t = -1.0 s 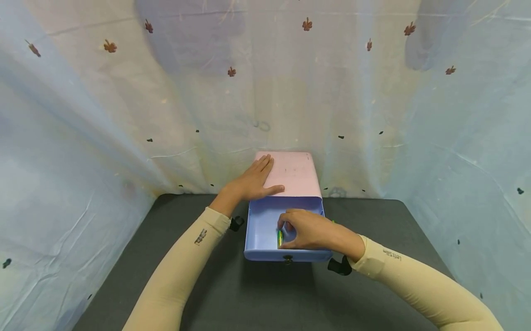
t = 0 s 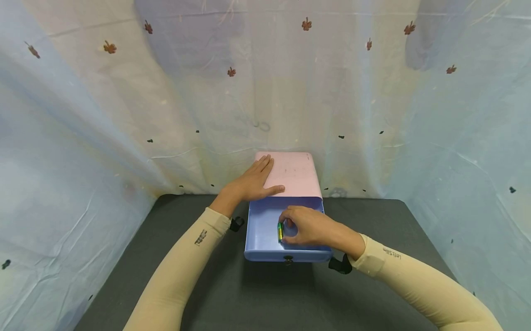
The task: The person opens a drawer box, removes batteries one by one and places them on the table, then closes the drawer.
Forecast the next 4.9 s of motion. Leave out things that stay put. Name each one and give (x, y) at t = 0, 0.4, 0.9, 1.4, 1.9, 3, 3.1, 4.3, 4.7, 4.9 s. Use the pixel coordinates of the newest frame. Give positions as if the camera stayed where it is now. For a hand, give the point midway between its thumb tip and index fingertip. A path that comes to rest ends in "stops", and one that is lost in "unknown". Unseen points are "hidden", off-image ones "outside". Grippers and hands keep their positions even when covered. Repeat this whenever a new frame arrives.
green and yellow battery: (280, 232) (283, 228) (286, 219) (297, 213) (309, 207) (336, 204) (337, 205) (340, 216) (340, 221) (340, 223)
right hand: (279, 235) (282, 231) (285, 222) (296, 216) (309, 211) (336, 207) (336, 207) (339, 218) (339, 222) (339, 224)

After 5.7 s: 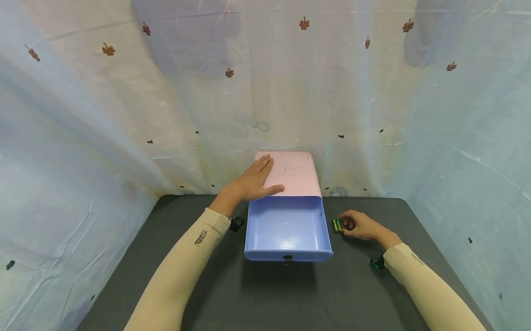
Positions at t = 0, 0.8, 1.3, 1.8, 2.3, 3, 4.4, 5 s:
right hand: (337, 227) (339, 226) (342, 226) (341, 226) (341, 231) (338, 242) (325, 265) (313, 276)

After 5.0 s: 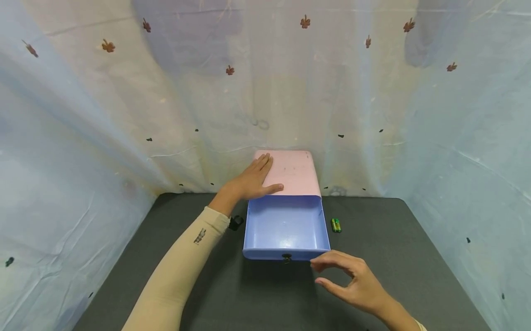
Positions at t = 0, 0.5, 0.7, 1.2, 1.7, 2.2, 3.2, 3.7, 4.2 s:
blue drawer with ring pull: (286, 228) (286, 228) (286, 228) (286, 228) (286, 228) (286, 228) (286, 221) (286, 217) (285, 212)
right hand: (312, 275) (297, 279) (294, 278) (290, 274) (286, 272) (283, 269) (282, 252) (281, 241) (281, 231)

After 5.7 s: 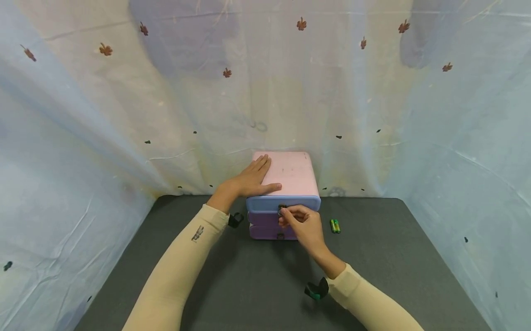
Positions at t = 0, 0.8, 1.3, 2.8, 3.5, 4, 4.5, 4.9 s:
right hand: (278, 212) (277, 208) (277, 212) (280, 227) stops

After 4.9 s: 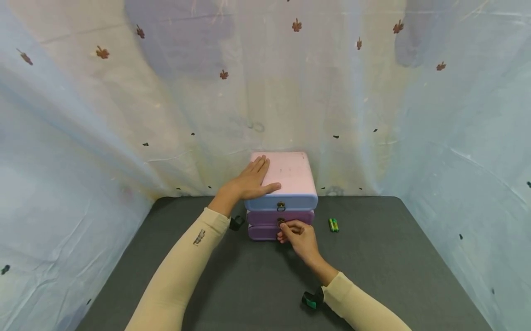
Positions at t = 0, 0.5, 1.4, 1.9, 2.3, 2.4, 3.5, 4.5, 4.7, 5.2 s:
purple drawer with ring pull: (280, 218) (280, 218) (280, 222) (280, 224) (280, 226) (280, 227) (280, 233) (281, 238) stops
right hand: (277, 227) (276, 228) (276, 236) (277, 242) (276, 246) (276, 247) (277, 260) (279, 273) (279, 275) (280, 279)

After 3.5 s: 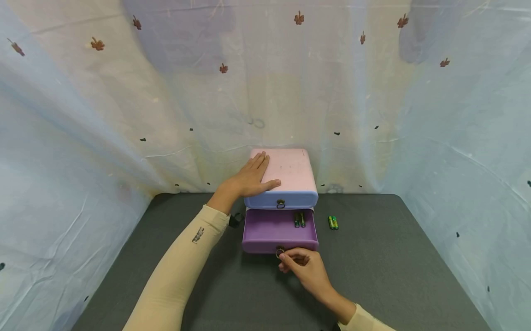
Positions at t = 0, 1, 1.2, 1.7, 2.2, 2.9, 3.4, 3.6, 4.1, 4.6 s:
right hand: (277, 258) (279, 271) (279, 273) (280, 277) (280, 279) stops

